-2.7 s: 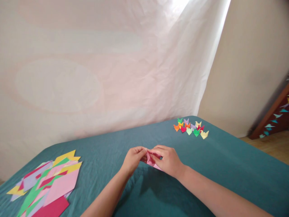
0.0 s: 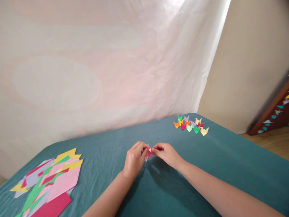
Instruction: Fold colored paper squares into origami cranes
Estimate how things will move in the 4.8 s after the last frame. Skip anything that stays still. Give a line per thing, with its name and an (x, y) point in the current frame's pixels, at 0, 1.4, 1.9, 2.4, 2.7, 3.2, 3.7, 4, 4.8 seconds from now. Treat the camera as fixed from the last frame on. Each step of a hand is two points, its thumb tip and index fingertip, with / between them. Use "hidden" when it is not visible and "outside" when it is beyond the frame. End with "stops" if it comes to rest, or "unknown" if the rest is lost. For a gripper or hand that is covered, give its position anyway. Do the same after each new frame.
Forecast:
pink origami paper crane: (149, 154) (153, 154) (157, 156) (156, 157) (158, 158) (157, 160) stops
left hand: (148, 149)/(150, 150) (150, 149)/(151, 147) (153, 151)/(153, 153) stops
right hand: (152, 150)/(152, 154) (155, 146)/(153, 148) (154, 148)/(153, 149) (155, 147)/(153, 146) (153, 147)/(153, 149) stops

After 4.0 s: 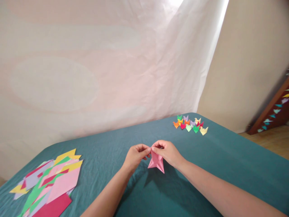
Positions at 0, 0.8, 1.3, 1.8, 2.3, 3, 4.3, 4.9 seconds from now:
pink origami paper crane: (156, 160) (156, 161) (156, 161) (154, 162) (155, 162) (156, 161) (157, 160) (151, 151)
left hand: (152, 149)/(152, 152) (152, 149)/(152, 152) (152, 149)/(152, 152) (152, 150)/(152, 153) (152, 151)/(152, 154) (152, 154)/(152, 157) (154, 155)/(154, 155) (149, 149)/(150, 150)
right hand: (153, 149)/(153, 151) (154, 150)/(153, 151) (154, 150)/(153, 151) (154, 149)/(153, 151) (154, 149)/(153, 151) (155, 149)/(153, 151) (156, 146)/(157, 148) (154, 147)/(152, 144)

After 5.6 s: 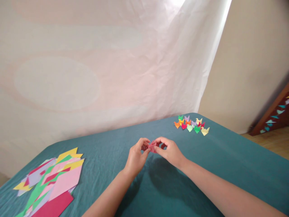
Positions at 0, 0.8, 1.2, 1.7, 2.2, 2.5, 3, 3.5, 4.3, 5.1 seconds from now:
pink origami paper crane: (152, 147) (150, 142) (154, 144) (151, 148) (151, 151) (151, 147) (151, 150) (153, 150) (155, 148) (157, 155)
left hand: (150, 149)/(150, 143) (150, 145)/(148, 141) (150, 147)/(152, 148) (147, 147)/(150, 147) (150, 147)/(152, 149) (154, 155)/(156, 143) (151, 148)/(153, 149) (150, 148)/(153, 149) (153, 150)/(156, 147) (154, 150)/(156, 149)

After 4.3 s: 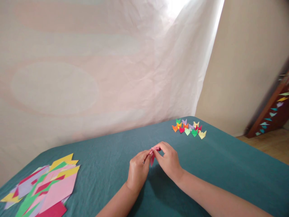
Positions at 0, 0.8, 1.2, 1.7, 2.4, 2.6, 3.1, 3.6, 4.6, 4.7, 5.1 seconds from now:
pink origami paper crane: (153, 154) (155, 161) (156, 159) (155, 159) (148, 154) (150, 153) (150, 153) (151, 155) (147, 155) stops
left hand: (151, 156)/(154, 152) (151, 155)/(154, 155) (151, 153)/(151, 156) (150, 152)/(150, 156) (145, 154)/(148, 157) (148, 154)/(150, 156) (148, 155)/(152, 158) (148, 156)/(150, 157) (146, 152)/(149, 155) (146, 151)/(148, 155) (145, 150)/(146, 156)
right hand: (156, 149)/(156, 152) (152, 150)/(153, 152) (152, 150)/(153, 151) (153, 152)/(152, 152) (152, 152)/(151, 150) (152, 152)/(152, 154) (152, 153)/(151, 155) (151, 156)/(150, 154) (151, 154)/(151, 154) stops

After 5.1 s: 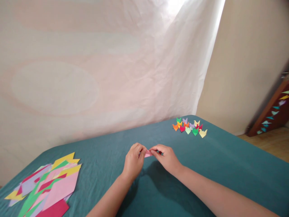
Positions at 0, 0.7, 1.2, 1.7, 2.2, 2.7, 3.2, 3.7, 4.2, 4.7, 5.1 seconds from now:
pink origami paper crane: (148, 154) (150, 155) (148, 157) (153, 157) (148, 152) stops
left hand: (146, 149)/(146, 155) (147, 151)/(148, 157) (147, 150)/(147, 154) (151, 151)/(151, 155) (148, 150)/(146, 152) (150, 153)/(147, 148) (150, 151)/(149, 153) (150, 153)/(150, 153) (149, 152)/(147, 151) (150, 151)/(149, 154) (150, 150)/(148, 154)

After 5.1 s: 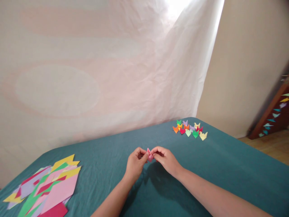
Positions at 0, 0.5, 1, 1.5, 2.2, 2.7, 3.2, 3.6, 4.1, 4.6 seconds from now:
pink origami paper crane: (150, 155) (150, 153) (151, 152) (152, 153) (151, 153) (149, 151) (148, 151) (147, 151) (145, 150) (147, 152)

